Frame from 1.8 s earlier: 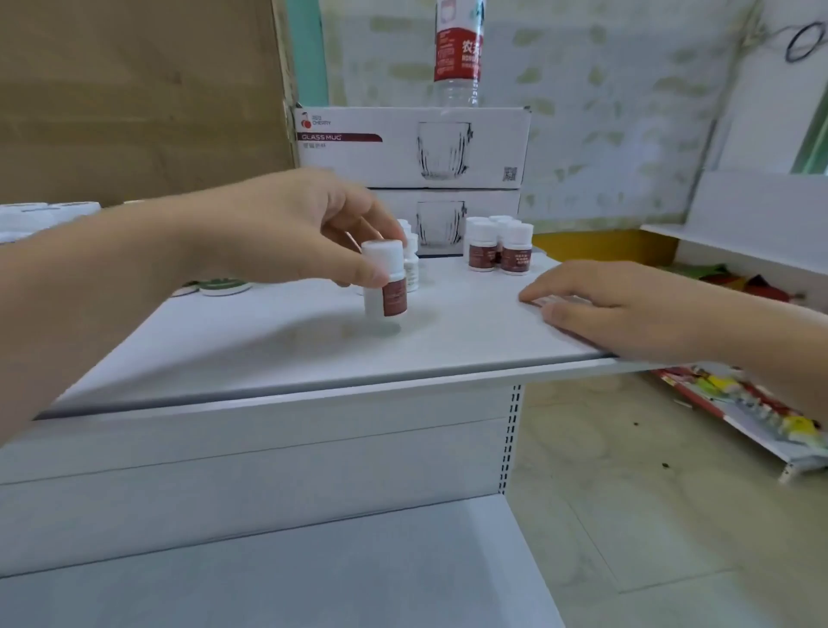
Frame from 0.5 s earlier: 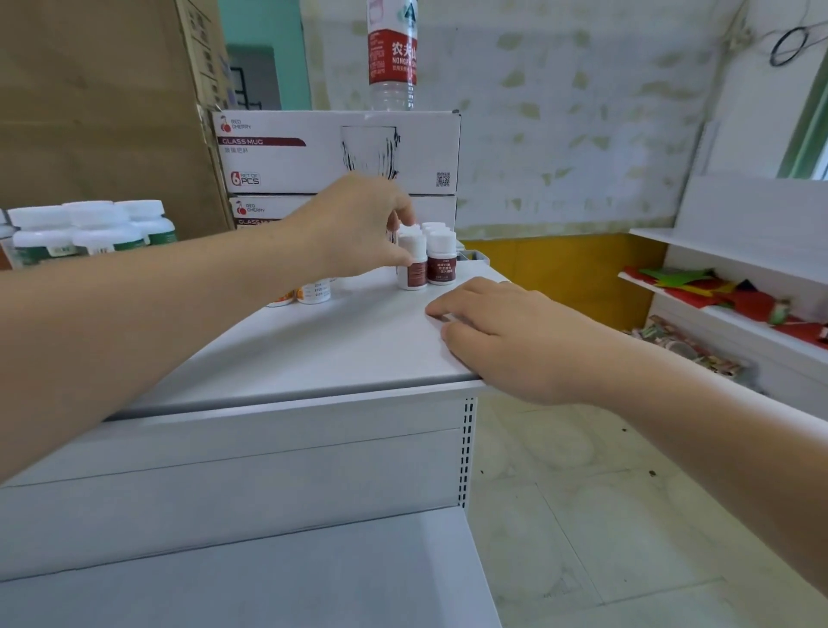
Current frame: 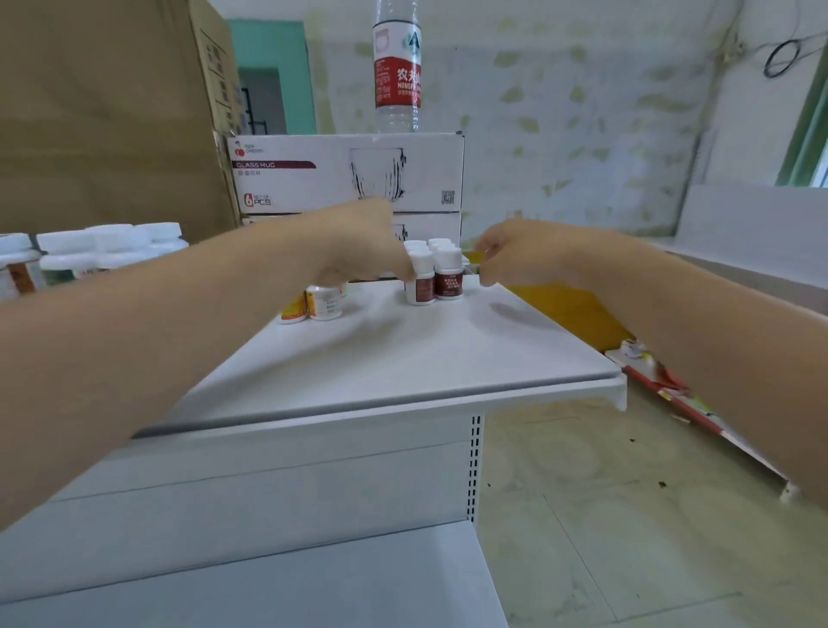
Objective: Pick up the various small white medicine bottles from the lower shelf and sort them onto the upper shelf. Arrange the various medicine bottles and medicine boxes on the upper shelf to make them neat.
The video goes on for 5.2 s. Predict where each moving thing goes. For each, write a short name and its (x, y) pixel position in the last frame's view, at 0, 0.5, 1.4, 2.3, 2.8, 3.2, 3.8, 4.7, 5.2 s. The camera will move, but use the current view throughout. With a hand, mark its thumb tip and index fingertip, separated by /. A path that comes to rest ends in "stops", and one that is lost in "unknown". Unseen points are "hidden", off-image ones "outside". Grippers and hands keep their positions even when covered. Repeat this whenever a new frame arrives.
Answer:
bunch of small white bottles with yellow labels: (313, 300) (313, 300) (313, 300) (313, 300) (313, 300) (292, 283) (302, 282) (310, 281) (305, 276)
left hand: (415, 280)/(392, 251) (422, 308)/(431, 289) (423, 303)/(432, 296) (426, 304)/(429, 298) (368, 223)/(369, 169) (277, 323)/(303, 291) (297, 331)/(330, 299) (298, 330)/(318, 301) (292, 315)/(298, 288)
right hand: (481, 285)/(484, 268) (454, 297)/(433, 280) (453, 301)/(426, 281) (450, 300)/(424, 280) (454, 212)/(434, 165) (304, 310)/(315, 265) (307, 324)/(287, 291) (302, 306)/(291, 307) (270, 251)/(316, 261)

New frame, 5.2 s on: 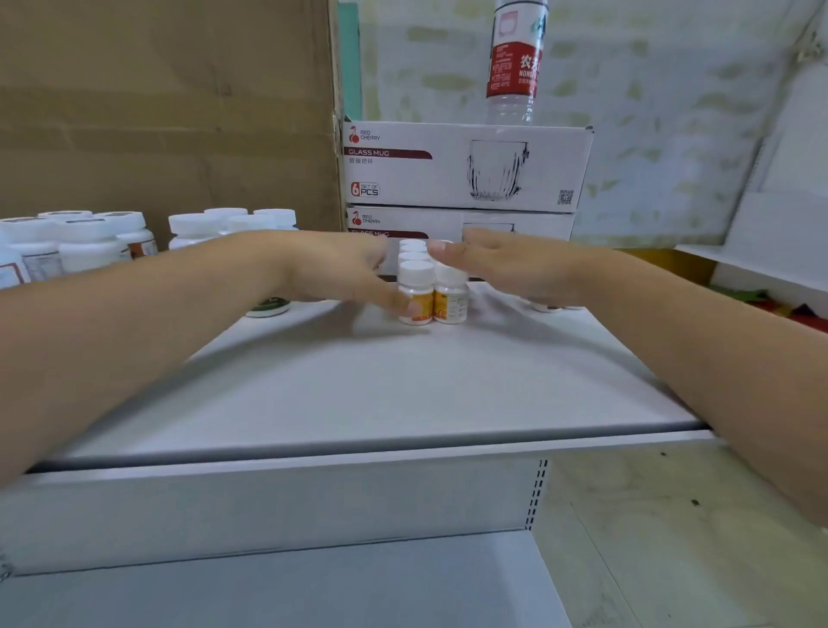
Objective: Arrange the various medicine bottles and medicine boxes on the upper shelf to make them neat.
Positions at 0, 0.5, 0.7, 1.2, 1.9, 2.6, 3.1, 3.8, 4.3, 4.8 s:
bunch of white bottles with green labels: (233, 227) (233, 227) (233, 227) (234, 262) (254, 262) (277, 252) stops
bunch of white bottles with orange labels: (78, 246) (78, 246) (78, 246) (78, 246) (78, 246) (78, 246) (81, 272) (72, 275) stops
left hand: (431, 319)/(419, 289) (250, 237)/(228, 134) (230, 259)/(201, 182) (231, 313)/(257, 248) (239, 286)/(245, 229) outside/(37, 95) (21, 314)/(51, 256) outside/(80, 231) (18, 325)/(82, 233) (31, 324)/(81, 231)
right hand: (423, 251)/(435, 260) (252, 139)/(309, 154) (205, 190)/(299, 203) (226, 254)/(257, 236) (245, 258)/(264, 234) (69, 97)/(172, 79) (27, 186)/(147, 204) (7, 211)/(133, 225) (18, 224)/(141, 229) (51, 232)/(139, 230)

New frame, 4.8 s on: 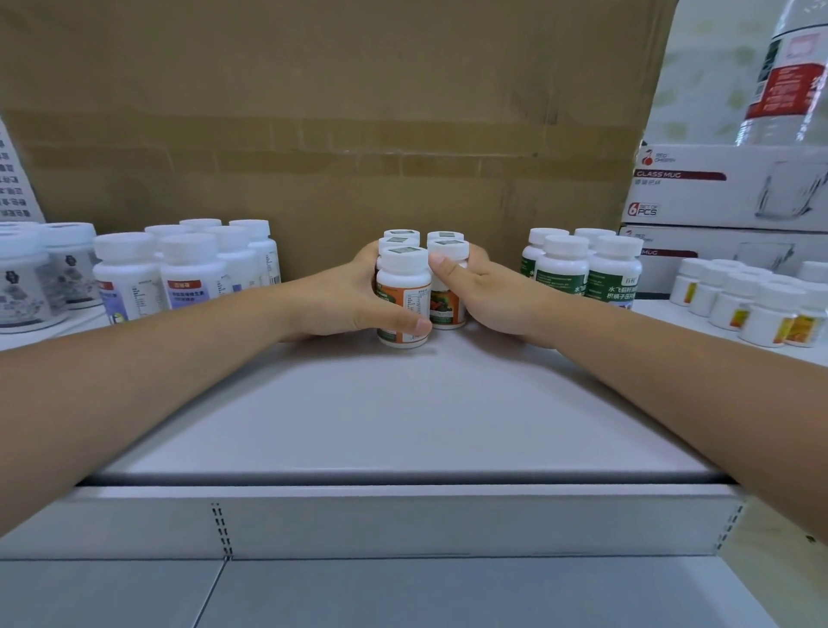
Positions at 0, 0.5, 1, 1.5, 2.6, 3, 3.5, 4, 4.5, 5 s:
bunch of white bottles with blue labels: (185, 267) (185, 267) (185, 267) (219, 286) (196, 285) (195, 286) (185, 286) (187, 285) (183, 268) (183, 268)
left hand: (425, 334)/(416, 249) (425, 293)/(372, 179) (156, 235)/(182, 119) (130, 283)/(184, 235) (168, 316)/(208, 262) (155, 313)/(201, 261) (161, 317)/(199, 261) (150, 316)/(202, 243) outside/(56, 121) outside
right hand: (430, 251)/(450, 248) (458, 174)/(489, 164) (205, 153)/(283, 167) (148, 241)/(259, 214) (125, 242)/(216, 234) (147, 263)/(222, 241) (139, 263)/(203, 248) (159, 252)/(213, 245) (99, 129)/(191, 94) outside/(82, 170)

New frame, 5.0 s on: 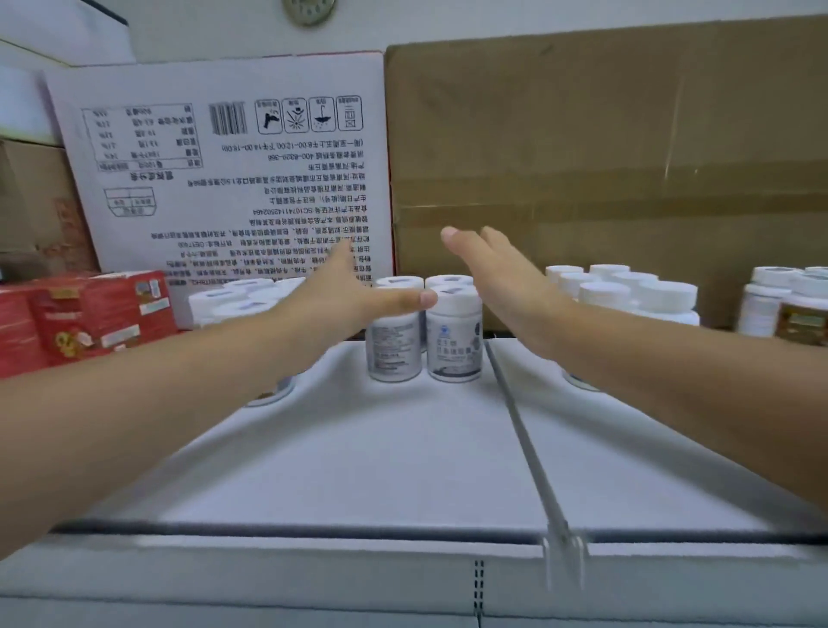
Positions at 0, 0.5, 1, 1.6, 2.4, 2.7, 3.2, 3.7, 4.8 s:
bunch of white jars with grey labels: (426, 330) (428, 328) (429, 329) (429, 328) (441, 313) stops
bunch of white jars with gold labels: (239, 304) (239, 304) (239, 304) (239, 304) (239, 304) (239, 304) (239, 304) (239, 304) (259, 336)
left hand: (436, 295)/(363, 237) (441, 360)/(424, 294) (435, 357)/(419, 294) (438, 350)/(409, 289) (235, 293)/(220, 194) (210, 329)/(209, 233) (209, 364)/(222, 251) (206, 357)/(215, 248) (181, 345)/(240, 259)
right hand: (444, 228)/(475, 225) (423, 274)/(456, 268) (427, 273)/(452, 271) (433, 257)/(464, 259) (467, 252)/(480, 269) (441, 274)/(440, 283) (439, 286)/(447, 286) (450, 270)/(477, 271) (199, 250)/(288, 235)

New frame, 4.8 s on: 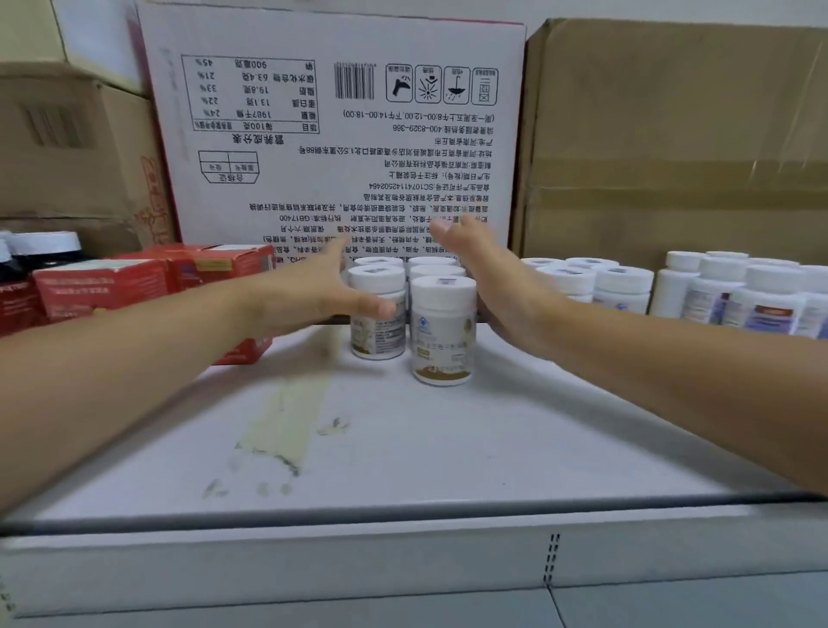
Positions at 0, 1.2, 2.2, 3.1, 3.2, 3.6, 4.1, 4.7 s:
bunch of white jars with gold labels: (418, 317) (417, 320) (415, 298) stops
bunch of red medicine boxes: (155, 285) (155, 285) (155, 285) (155, 285) (155, 285) (159, 316) (178, 318) (176, 316)
left hand: (394, 325)/(364, 236) (402, 331)/(382, 260) (408, 258)/(361, 207) (55, 244)/(43, 152) (62, 257)/(78, 184) (73, 315)/(164, 259) (128, 354)/(192, 277) (139, 350)/(197, 283)
right hand: (417, 221)/(437, 211) (421, 316)/(442, 249) (452, 207)/(466, 184) (159, 191)/(250, 194) (167, 209)/(254, 223) (204, 271)/(247, 248) (206, 274)/(267, 236) (195, 272)/(227, 255)

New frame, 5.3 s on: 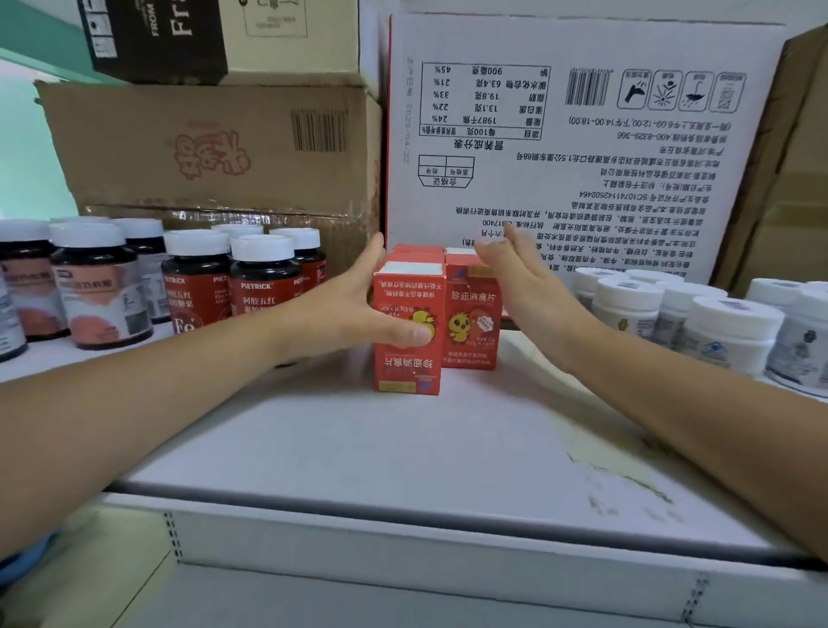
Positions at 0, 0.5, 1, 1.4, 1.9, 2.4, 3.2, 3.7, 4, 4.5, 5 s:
bunch of dark bottles with red Fe labels: (243, 276) (243, 276) (243, 276) (243, 299) (250, 298) (253, 299) (246, 284) stops
bunch of dark bottles with pink labels: (78, 282) (78, 282) (78, 282) (78, 282) (78, 282) (78, 282) (78, 282) (78, 282) (109, 294) (117, 296) (124, 296)
left hand: (431, 350)/(405, 245) (282, 173)/(275, 100) (185, 214)/(183, 197) (208, 237)/(247, 241) (212, 254)/(245, 245) (218, 252)/(240, 244) (174, 188)/(162, 136) outside outside outside/(31, 242) outside/(27, 241)
right hand: (473, 239)/(499, 219) (371, 132)/(378, 73) (219, 206)/(305, 205) (221, 247)/(278, 226) (250, 248)/(279, 226) (251, 249)/(285, 233) (213, 200)/(285, 137) (23, 213)/(87, 155) (34, 226)/(138, 189) (27, 257)/(65, 235) (20, 262)/(127, 233)

